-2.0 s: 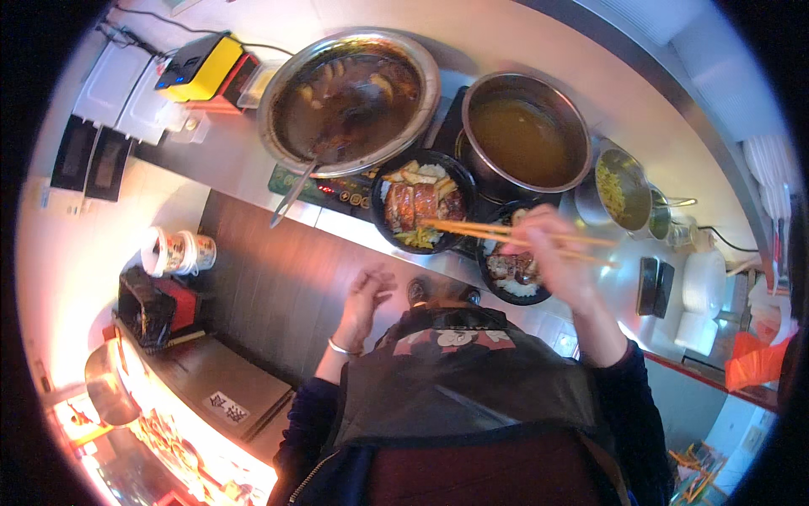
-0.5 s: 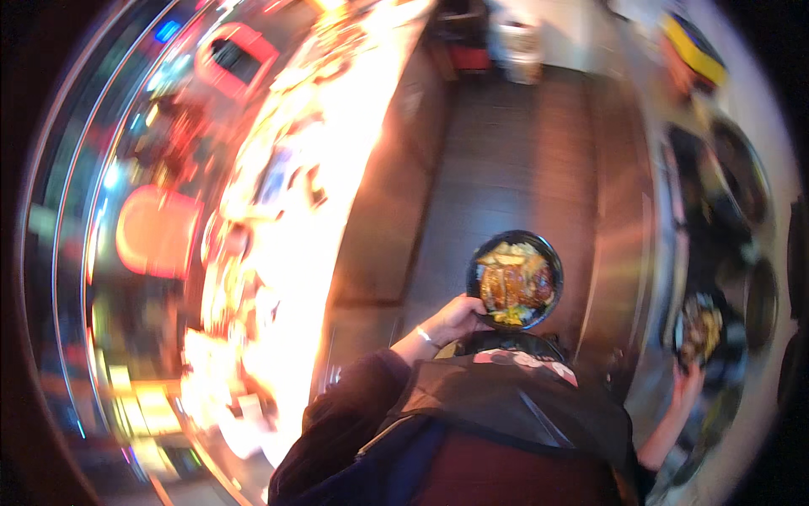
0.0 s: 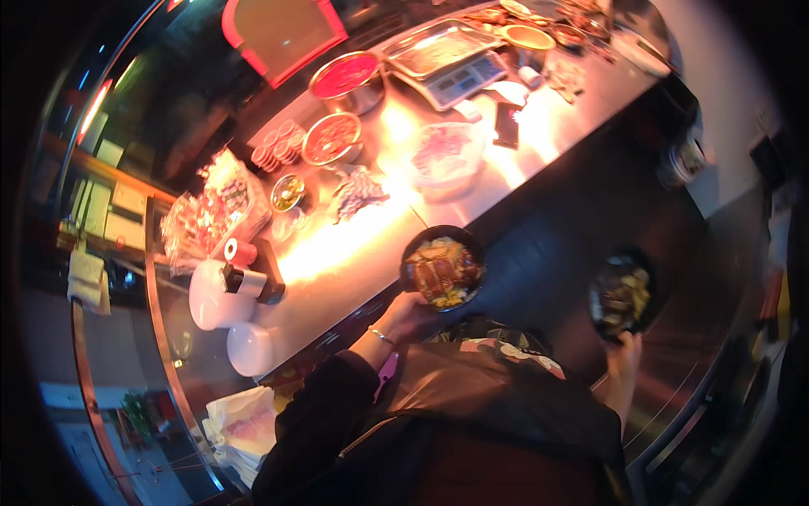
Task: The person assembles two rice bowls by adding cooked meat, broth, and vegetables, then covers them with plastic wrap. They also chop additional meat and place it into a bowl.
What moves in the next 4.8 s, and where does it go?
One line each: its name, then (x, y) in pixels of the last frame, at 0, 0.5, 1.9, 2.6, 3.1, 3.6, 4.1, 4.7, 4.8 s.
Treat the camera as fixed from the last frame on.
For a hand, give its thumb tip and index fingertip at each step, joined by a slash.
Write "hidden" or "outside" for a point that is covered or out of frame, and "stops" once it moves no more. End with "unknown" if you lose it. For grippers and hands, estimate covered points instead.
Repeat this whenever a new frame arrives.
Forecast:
black bowl of rice with sliced glazed meat: (444, 268) (316, 269) (302, 270) stops
black bowl of rice with dark chopped meat: (622, 297) (395, 245) (365, 228) (364, 224) (359, 222) (351, 208) (349, 205) (348, 210) (347, 212)
left hand: (426, 302)/(441, 292) (334, 299)/(340, 292) (363, 271)/(366, 278) (355, 265)/(359, 273) (350, 269)/(356, 276) (343, 258)/(350, 264) stops
right hand: (620, 337)/(626, 321) (428, 253)/(424, 238) (398, 229)/(403, 209) (413, 156)/(416, 145) (355, 149)/(357, 149) (339, 161)/(340, 164) (329, 145)/(332, 139) stops

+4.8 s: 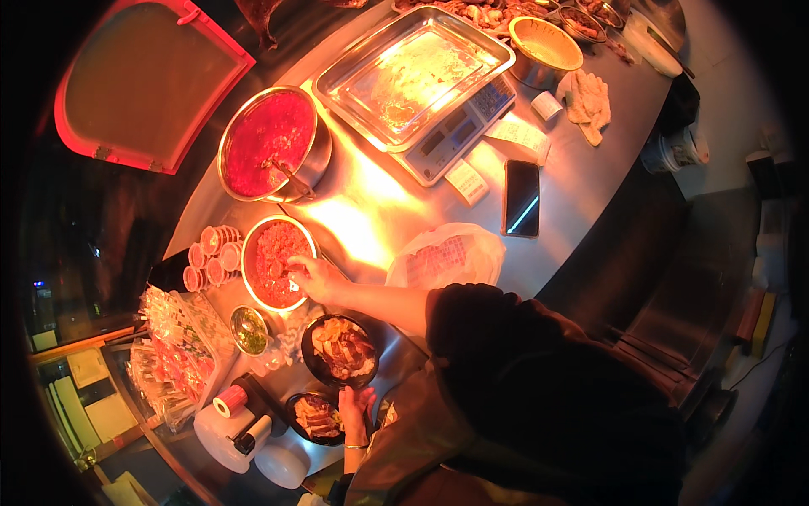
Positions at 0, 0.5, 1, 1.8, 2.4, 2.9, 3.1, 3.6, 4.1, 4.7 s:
white paper receipt with bold print: (520, 135) (520, 135) (444, 186) (344, 389) (342, 385) (336, 375) (335, 369) (334, 368) (340, 391) (330, 425)
curled white paper receipt with barcode: (546, 106) (546, 106) (546, 106) (546, 106) (546, 106) (546, 106) (546, 106) (525, 119) (424, 219) (339, 463)
left hand: (346, 386)/(352, 383) (347, 386)/(354, 387) (344, 394)/(351, 394) (356, 402)/(346, 369) (353, 395)/(346, 361) (347, 386)/(342, 353) (347, 379)/(343, 348) (346, 377)/(343, 346) (353, 400)/(349, 367) (347, 419)/(338, 399)
right hand: (292, 277)/(290, 262) (450, 163)/(453, 148) (469, 196)/(454, 187) (376, 390)/(364, 388) (464, 207)/(450, 196) (574, 91)/(581, 82) (563, 104)/(565, 92) (537, 117)/(539, 109) (472, 196)/(465, 193) (381, 407)/(374, 395)

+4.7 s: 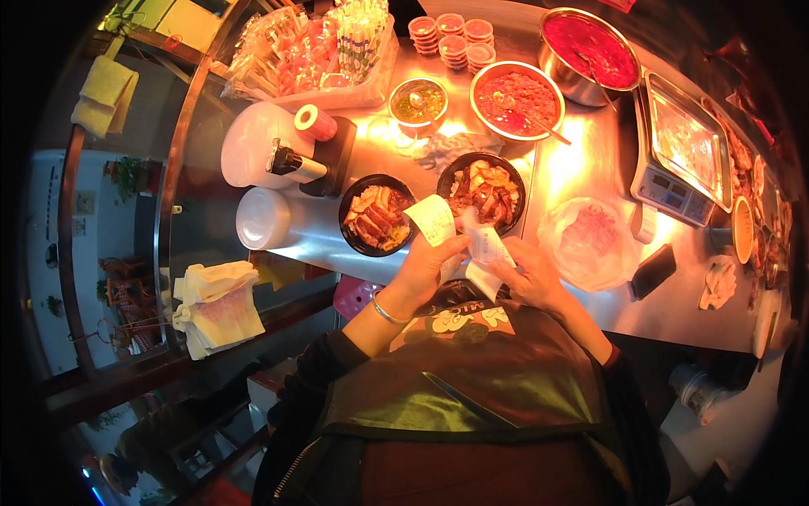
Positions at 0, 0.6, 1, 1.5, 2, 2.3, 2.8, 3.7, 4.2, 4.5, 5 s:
white paper receipt with bold print: (435, 228) (362, 219) (350, 227) (335, 245) (317, 172) (332, 145) (325, 147) (319, 180) (312, 192) (298, 193) (357, 138)
curled white paper receipt with barcode: (485, 253) (407, 247) (381, 254) (391, 226) (351, 229) (353, 217) (324, 183) (348, 170) (331, 189) (322, 198) (370, 122)
left hand: (466, 240)/(470, 219) (397, 236)/(394, 209) (381, 240)/(383, 212) (361, 250)/(353, 216) (342, 186)/(340, 160) (356, 163)/(361, 132) (348, 162)/(355, 135) (298, 159)/(343, 155) (293, 168)/(337, 157) (303, 180)/(330, 160) (376, 121)/(378, 119)
right hand: (495, 265)/(493, 252) (459, 234)/(454, 222) (429, 248)/(425, 218) (458, 204)/(463, 201) (422, 271)/(431, 264) (414, 269)/(422, 266) (377, 231)/(373, 206) (394, 166)/(395, 150) (373, 182)/(377, 178) (357, 192)/(364, 194) (455, 209)/(458, 205)

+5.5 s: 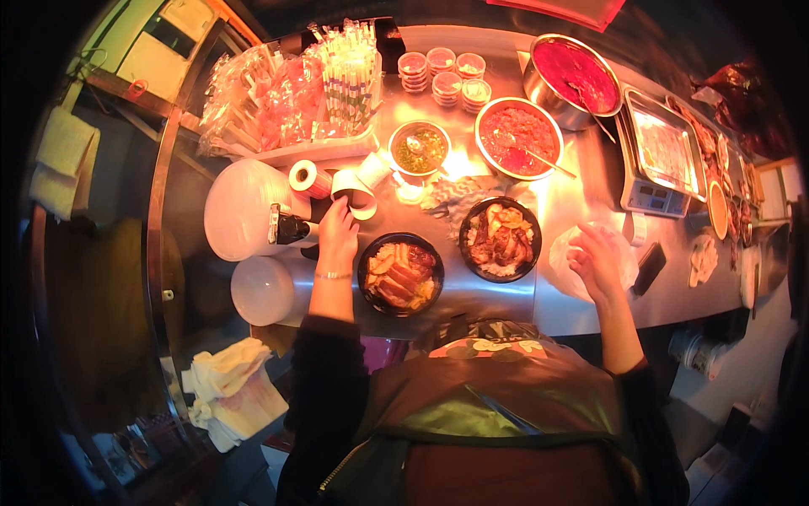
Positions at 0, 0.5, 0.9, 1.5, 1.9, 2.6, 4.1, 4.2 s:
black bowl of rice with sliced glazed meat: (401, 275) (401, 275) (419, 242) (444, 223) stops
metal chili sauce spoon: (544, 159) (544, 159) (541, 138) (529, 170) (543, 164) (490, 204) (481, 225) (479, 233)
left hand: (342, 200)/(341, 199) (399, 318)/(388, 312) (414, 280)/(406, 272) (432, 263)/(424, 253) stops
right hand: (584, 236)/(579, 227) (552, 140)/(550, 140) (546, 133)/(540, 128) (553, 179)/(544, 174) (575, 181)/(565, 174) (522, 209)/(511, 201) (538, 230)/(526, 223) (529, 241)/(516, 235)

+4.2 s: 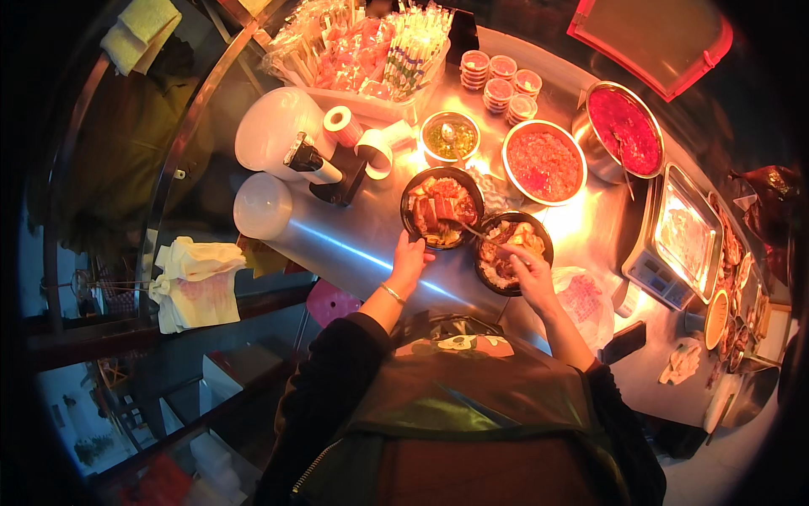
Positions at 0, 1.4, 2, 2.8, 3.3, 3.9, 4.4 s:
black bowl of rice with sliced glazed meat: (442, 209) (406, 206) (406, 206) (406, 206) (406, 206) (396, 215) (368, 232)
black bowl of rice with dark chopped meat: (513, 253) (515, 243) (505, 232) (470, 271) stops
metal chili sauce spoon: (470, 229) (556, 199) (527, 240) (556, 196) stops
clear round plastic lid: hidden hidden hidden hidden (264, 206) (322, 221) (371, 230)
left hand: (423, 239)/(421, 230) (479, 262)/(481, 251) (473, 251)/(475, 238) (425, 273)/(410, 255) (277, 221)/(274, 221) (337, 267)/(332, 264) (382, 273)/(378, 240)
right hand: (514, 257)/(505, 247) (578, 221)/(570, 215) (547, 258)/(542, 247) (555, 246)/(551, 241) (512, 284)/(523, 269) (440, 194)/(444, 192) (415, 221)/(419, 216)

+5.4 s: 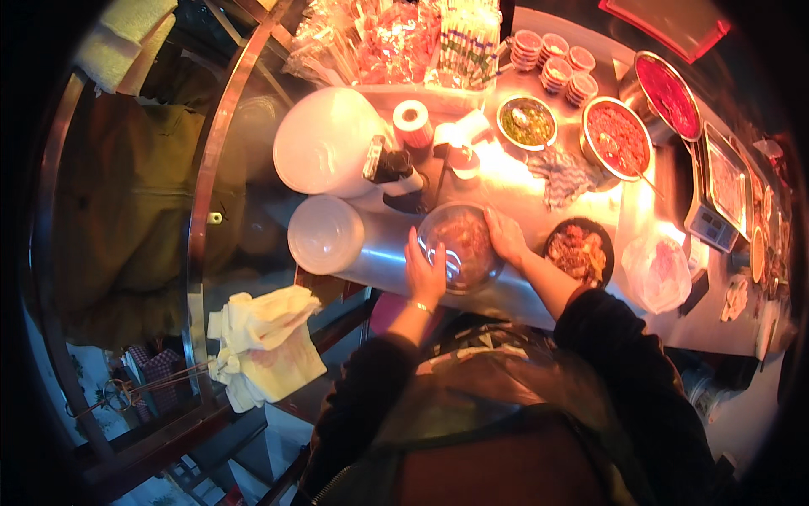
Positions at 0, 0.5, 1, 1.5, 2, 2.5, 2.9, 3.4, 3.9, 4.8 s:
black bowl of rice with sliced glazed meat: (459, 249) (457, 250) (457, 250) (457, 250) (457, 250) (457, 250) (454, 250) (467, 253) (661, 295) (650, 270)
black bowl of rice with dark chopped meat: (578, 256) (578, 256) (569, 256) (567, 258) (566, 259) (556, 251) (545, 246) (554, 251) stops
clear round plastic lid: (459, 248) (457, 249) (457, 249) (457, 249) (457, 249) (457, 249) (454, 249) (463, 254) (662, 294) (650, 269)
clear round plastic lid: (324, 234) (325, 233) (573, 253) (578, 259) (572, 258) (560, 250) (546, 245) (554, 251) stops
left hand: (441, 247)/(413, 229) (342, 256)/(335, 255) (558, 299)/(561, 288) (585, 293)/(580, 257) (584, 297)/(584, 259) (546, 249)/(522, 230) (440, 270)/(448, 268) (441, 286)/(448, 264) (644, 299)/(636, 269) (628, 244)/(622, 246)
right hand: (487, 213)/(486, 214) (525, 254)/(524, 245) (597, 249)/(604, 229) (602, 259)/(605, 240) (580, 214)/(574, 221) (588, 221)/(581, 226) (583, 248)/(572, 252) (553, 281)/(562, 241) (667, 313)/(652, 297) (678, 285)/(675, 284)

